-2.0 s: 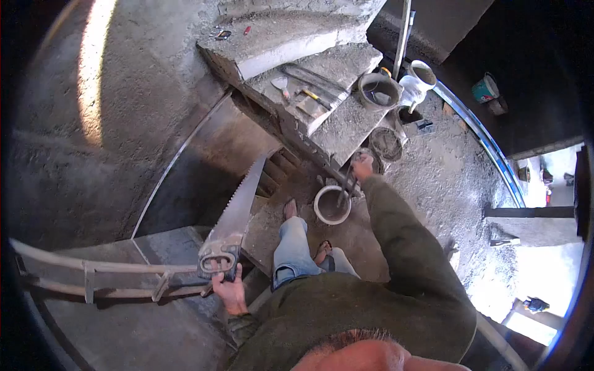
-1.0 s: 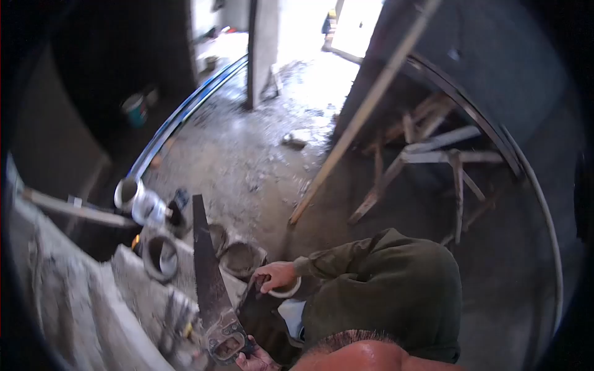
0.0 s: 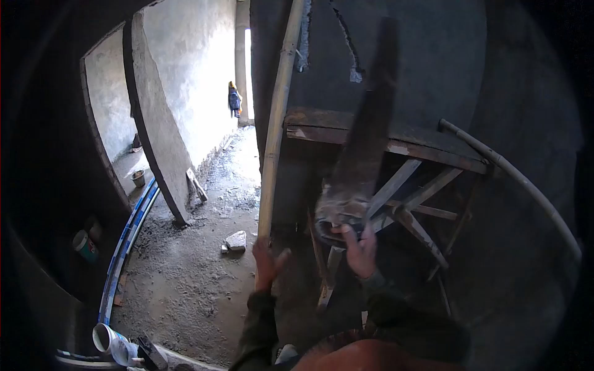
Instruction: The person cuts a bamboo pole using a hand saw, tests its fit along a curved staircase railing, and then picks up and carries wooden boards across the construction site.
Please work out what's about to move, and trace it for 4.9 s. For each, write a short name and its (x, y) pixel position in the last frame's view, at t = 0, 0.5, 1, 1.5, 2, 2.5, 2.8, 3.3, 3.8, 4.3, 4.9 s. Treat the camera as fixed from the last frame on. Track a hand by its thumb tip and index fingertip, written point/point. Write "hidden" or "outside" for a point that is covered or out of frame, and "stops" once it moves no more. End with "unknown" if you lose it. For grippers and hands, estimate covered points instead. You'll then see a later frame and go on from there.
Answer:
hand saw: (360, 153) (407, 166) (373, 126) (259, 113) (176, 117) (131, 123) (115, 123) (100, 164) (118, 195) (117, 217) (132, 229)
long bamboo pole: (278, 121) (243, 155) (223, 163) (158, 150) (101, 184) (103, 167) (108, 139) (88, 164) (68, 181) (90, 201) (116, 196)
left hand: (288, 252)/(263, 237) (279, 194)/(257, 184) (258, 194)/(244, 185) (169, 181)/(152, 171) (102, 190)/(93, 179) (95, 189)/(90, 179) (92, 192)/(90, 185) (88, 212)/(88, 206) (87, 230)/(87, 226) (93, 249)/(93, 242) (122, 221)/(128, 214)
right hand: (346, 226)/(347, 216) (377, 225)/(385, 219) (371, 167)/(383, 154) (278, 84)/(282, 64) (145, 111)/(149, 97) (128, 125)/(132, 115) (114, 134)/(120, 133) (90, 179)/(101, 177) (117, 199)/(118, 205) (113, 221)/(114, 226) (138, 241)/(147, 242)

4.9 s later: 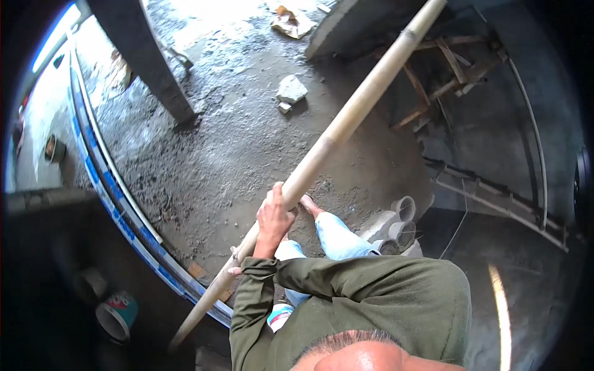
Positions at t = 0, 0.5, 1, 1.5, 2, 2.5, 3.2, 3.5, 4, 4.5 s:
hand saw: (299, 196) (337, 179) (392, 115) (348, 82) (291, 91) (291, 94) (296, 96) (293, 96) stops
long bamboo pole: (292, 190) (282, 165) (270, 177) (247, 166) (240, 167) (250, 150) (256, 148) stops
left hand: (293, 209)/(279, 184) (269, 204)/(260, 188) (261, 200)/(253, 189) (240, 184)/(232, 176) (234, 185)/(228, 180) (256, 155)/(242, 144) (270, 127)/(264, 124) stops
right hand: (290, 199)/(298, 184) (333, 185)/(336, 173) (403, 130)/(407, 122) (368, 95)/(371, 91) (308, 98)/(309, 93) (309, 102)/(309, 97) (311, 105)/(311, 99) (308, 105)/(307, 98) stops

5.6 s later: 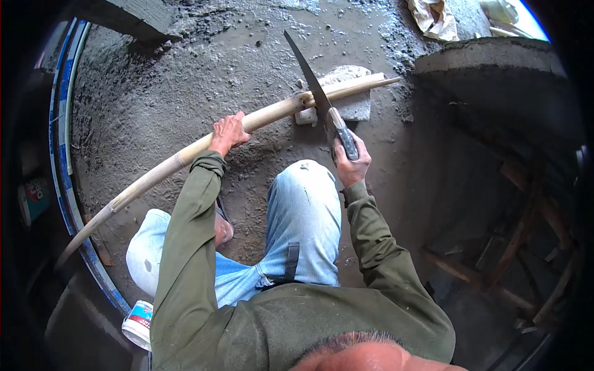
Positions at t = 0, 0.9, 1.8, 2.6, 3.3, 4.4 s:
hand saw: (322, 100) (320, 108) (326, 122) (320, 103) (330, 118) (317, 95)
right hand: (338, 141)/(348, 131) (334, 156)/(345, 142) (340, 165)/(351, 151) (338, 149)/(347, 135) (345, 164)/(356, 150) (335, 135)/(344, 124)

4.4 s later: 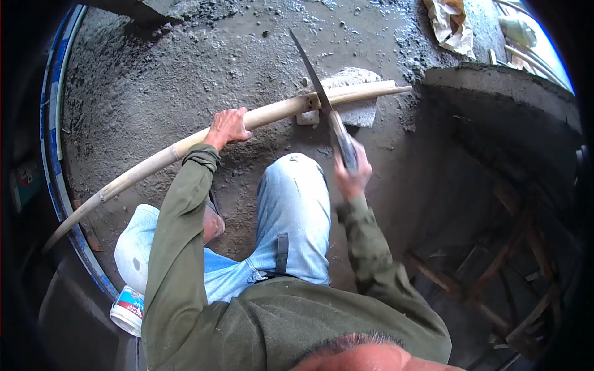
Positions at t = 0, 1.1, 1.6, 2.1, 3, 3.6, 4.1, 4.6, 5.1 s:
hand saw: (325, 104) (345, 154) (349, 139) (352, 162) (334, 104) (341, 128) (340, 120) (334, 102) (347, 132)
right hand: (339, 148)/(350, 138) (356, 206)/(367, 196) (360, 187)/(370, 178) (361, 210)/(373, 199) (343, 148)/(356, 137) (352, 177)/(363, 166) (349, 164)/(361, 150) (343, 145)/(354, 132) (356, 178)/(368, 164)

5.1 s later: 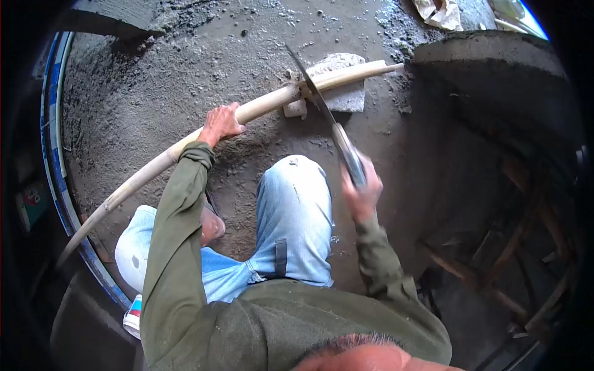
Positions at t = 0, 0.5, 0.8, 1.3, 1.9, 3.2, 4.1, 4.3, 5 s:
hand saw: (328, 115) (342, 139) (331, 125) (316, 96) (341, 137) (318, 96) (339, 139) (346, 146) (322, 99)
long bamboo pole: (180, 150) (180, 150) (179, 151) (177, 152) (189, 142) (180, 151) stops
right hand: (344, 163)/(354, 147) (354, 174)/(364, 160) (345, 172)/(355, 157) (333, 142)/(343, 129) (359, 191)/(370, 176) (335, 138)/(345, 125) (357, 185)/(367, 172) (363, 199)/(375, 185) (338, 143)/(350, 129)

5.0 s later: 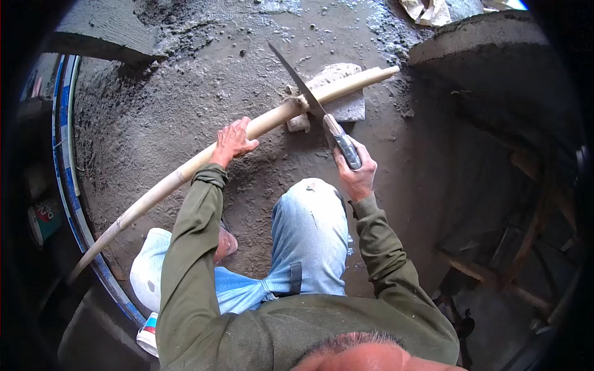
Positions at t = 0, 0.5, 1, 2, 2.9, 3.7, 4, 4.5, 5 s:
hand saw: (318, 109) (315, 105) (331, 133) (319, 100) (324, 113) (318, 111) (318, 96) (311, 92) (334, 120)
left hand: (255, 141)/(247, 123) (255, 142)/(245, 127) (254, 139)/(248, 123) (255, 130)/(245, 112) (255, 133)/(248, 117) (260, 138)/(253, 131) (260, 131)/(249, 118) (255, 131)/(246, 117) (254, 126)/(245, 113)
right hand: (339, 151)/(349, 136) (335, 145)/(343, 132) (352, 179)/(361, 165) (340, 141)/(348, 129) (346, 157)/(357, 145) (341, 162)/(352, 149) (335, 138)/(346, 129) (328, 130)/(340, 120) (356, 161)/(366, 151)

